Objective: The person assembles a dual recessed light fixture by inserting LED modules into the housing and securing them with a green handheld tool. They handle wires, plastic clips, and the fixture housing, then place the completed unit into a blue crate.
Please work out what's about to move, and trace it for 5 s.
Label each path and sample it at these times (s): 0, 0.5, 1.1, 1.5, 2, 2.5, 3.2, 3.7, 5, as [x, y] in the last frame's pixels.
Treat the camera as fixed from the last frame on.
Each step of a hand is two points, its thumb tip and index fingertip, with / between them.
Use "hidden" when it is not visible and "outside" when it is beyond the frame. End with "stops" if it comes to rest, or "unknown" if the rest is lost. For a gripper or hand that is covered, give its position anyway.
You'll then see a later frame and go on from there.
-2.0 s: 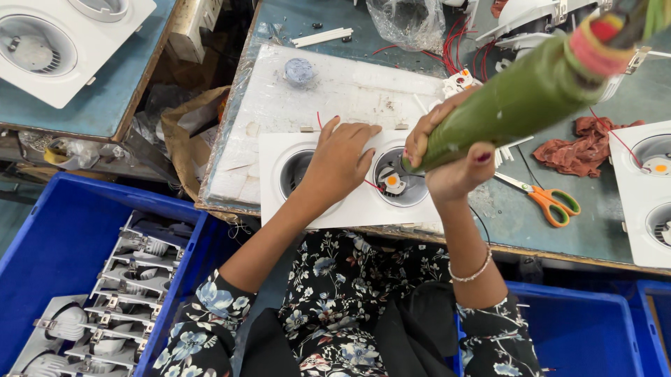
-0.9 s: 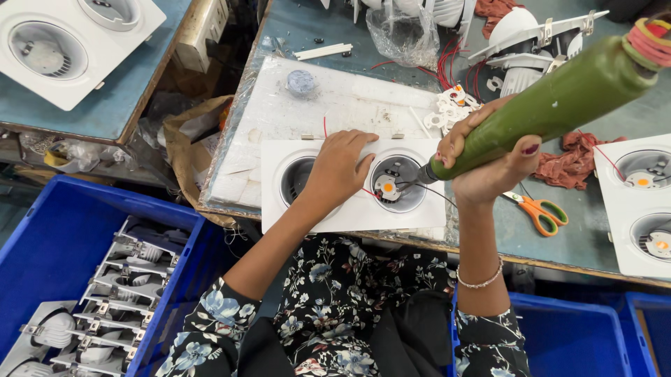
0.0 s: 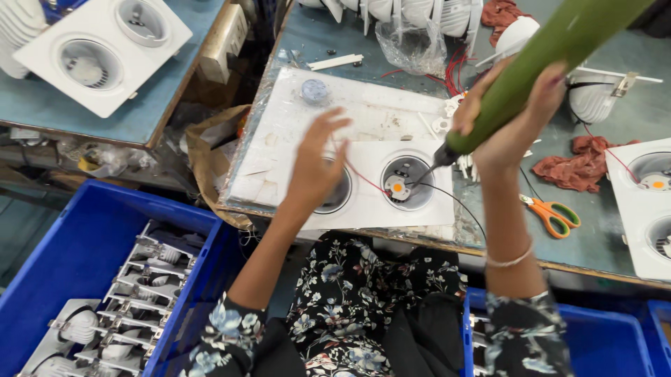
green electric screwdriver: [529, 68] outside outside stops
LED chip with red and black wires: hidden hidden hidden [470, 90] [447, 148] [405, 255] [334, 196] [344, 198] [339, 197]
left hand: [342, 145]/[344, 124] [259, 172]/[260, 162] [265, 176]/[271, 171] [251, 175]/[251, 166] [318, 179]/[315, 157] [375, 251]/[385, 243] [321, 203]/[335, 191] [334, 207]/[341, 199] [329, 205]/[339, 200]

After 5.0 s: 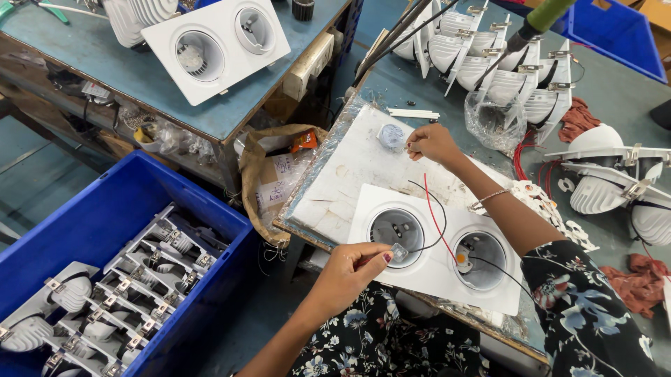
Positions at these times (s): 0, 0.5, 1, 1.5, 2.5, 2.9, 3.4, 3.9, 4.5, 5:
LED chip with red and black wires: [398, 252] [389, 246] [375, 224] [394, 216] [407, 230] [406, 233] [395, 217] [323, 168] [333, 216] [417, 258]
white plastic applicator stick: [404, 145] [411, 139] [417, 134] [431, 196] [408, 243] [409, 247] [414, 225] [400, 134] hidden hidden
left hand: [389, 259]/[396, 254] [378, 251]/[386, 250] [365, 232]/[371, 226] [381, 224]/[389, 214] [387, 239]/[400, 228] [379, 236]/[396, 234] [367, 216]/[381, 220] [304, 184]/[317, 174] [308, 225]/[320, 212] [363, 260]/[391, 251]
right hand: [409, 145]/[405, 145] [415, 137]/[412, 140] [428, 132]/[427, 135] [455, 206]/[451, 205] [418, 278]/[416, 253] [430, 276]/[423, 264] [441, 240]/[433, 234] [407, 136]/[406, 134] [415, 144]/[407, 125] [436, 283]/[396, 255]

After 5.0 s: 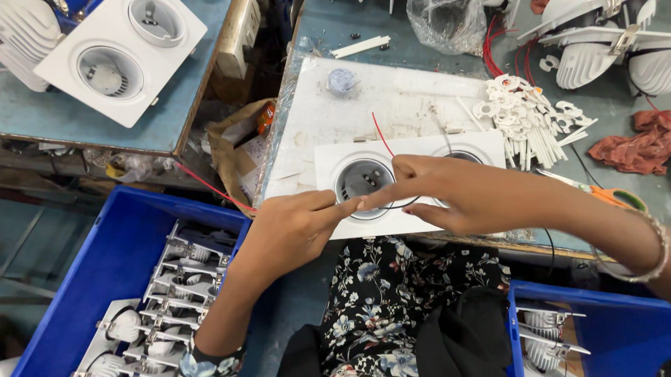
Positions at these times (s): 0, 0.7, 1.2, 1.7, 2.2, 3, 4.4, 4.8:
white plastic LED holder clip: hidden hidden hidden hidden hidden [499, 132] [362, 199] [359, 205]
left hand: [336, 219]/[359, 200] [340, 189]/[336, 190] [344, 185]/[341, 180] [349, 191]/[346, 190] [347, 201]/[342, 204] [328, 232]/[349, 218] [352, 183]/[348, 186] [363, 180]/[356, 182]
right hand: [411, 216]/[362, 203] [388, 207]/[364, 195] [381, 205]/[365, 192] [380, 209]/[376, 203] [413, 207]/[409, 199] [490, 142]/[504, 123] [398, 178]/[395, 171] [425, 177]/[421, 174]

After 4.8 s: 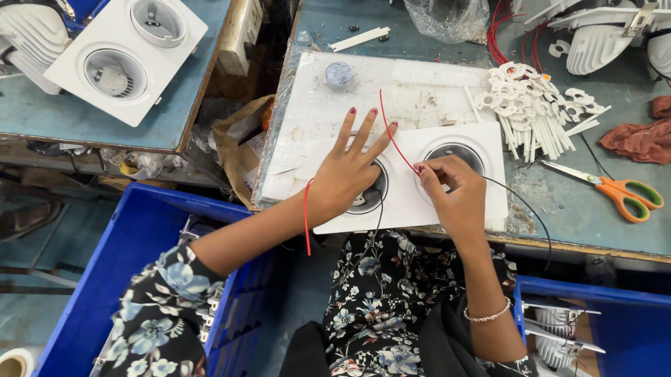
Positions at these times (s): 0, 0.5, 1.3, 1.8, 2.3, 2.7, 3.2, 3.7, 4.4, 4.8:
left hand: [361, 174]/[354, 175] [354, 177]/[347, 178] [352, 176]/[348, 177] [353, 181]/[347, 181] [354, 184]/[350, 181] [353, 191]/[349, 181] [356, 184]/[347, 183] [354, 179]/[348, 186] [360, 180]/[354, 186] [362, 181]/[356, 184]
right hand: [423, 169]/[419, 166] [421, 170]/[417, 169] [421, 170]/[418, 169] [424, 174]/[419, 172] [424, 173]/[420, 172] [425, 174]/[421, 172] [426, 174]/[422, 173] [458, 139]/[452, 139] [426, 89]/[427, 88] [436, 20]/[434, 17]

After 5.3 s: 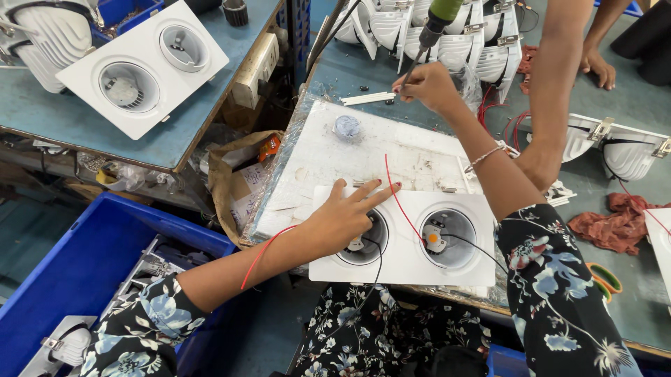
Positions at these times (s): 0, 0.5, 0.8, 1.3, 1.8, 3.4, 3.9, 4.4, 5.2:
green electric screwdriver: [440, 15] [465, 27] [482, 49] [470, 28] outside [482, 11] [515, 70] [499, 174] [495, 178]
left hand: [354, 230]/[348, 233] [356, 229]/[350, 232] [350, 230]/[348, 233] [343, 234]/[346, 230] [343, 232]/[347, 228] [348, 224]/[348, 227] [354, 224]/[353, 225] stops
right hand: [394, 87]/[393, 85] [416, 108]/[417, 106] [431, 117]/[436, 114] [399, 121]/[413, 115] [387, 96]/[393, 94] outside [610, 15]/[533, 42] [564, 219]/[458, 185] [573, 217]/[461, 189]

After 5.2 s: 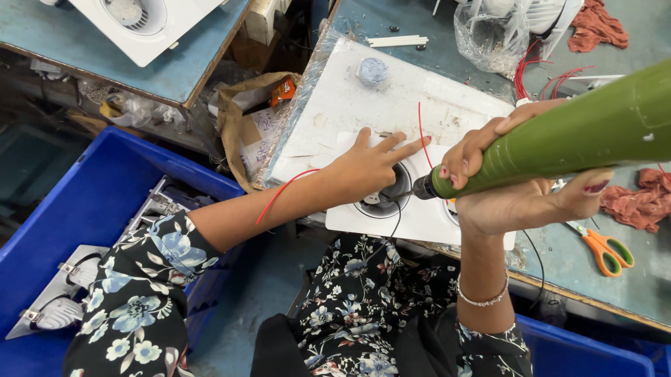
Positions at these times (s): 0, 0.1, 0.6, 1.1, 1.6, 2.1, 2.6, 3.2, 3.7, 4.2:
green electric screwdriver: [561, 134] [562, 135] [560, 134] [549, 131] [546, 140] [609, 104] [600, 107] [602, 103] [640, 99] outside
white plastic LED holder clip: [371, 197] [371, 198] [372, 197] [373, 197] [372, 196] [369, 188] [364, 191] [362, 189] stops
left hand: [377, 178]/[370, 179] [377, 178]/[370, 180] [380, 178]/[374, 177] [380, 180]/[376, 180] [379, 180]/[376, 179] [364, 172]/[366, 174] [362, 174]/[361, 176] [361, 172]/[359, 174] [359, 176]/[362, 171] [438, 96]/[440, 94]
right hand: [634, 186]/[503, 148] [635, 184]/[503, 148] [632, 187]/[502, 146] [579, 186]/[478, 142] [554, 199]/[467, 146] [668, 162]/[532, 125] [648, 163]/[524, 131] [654, 160]/[526, 127] outside/[575, 123] outside/[663, 159]

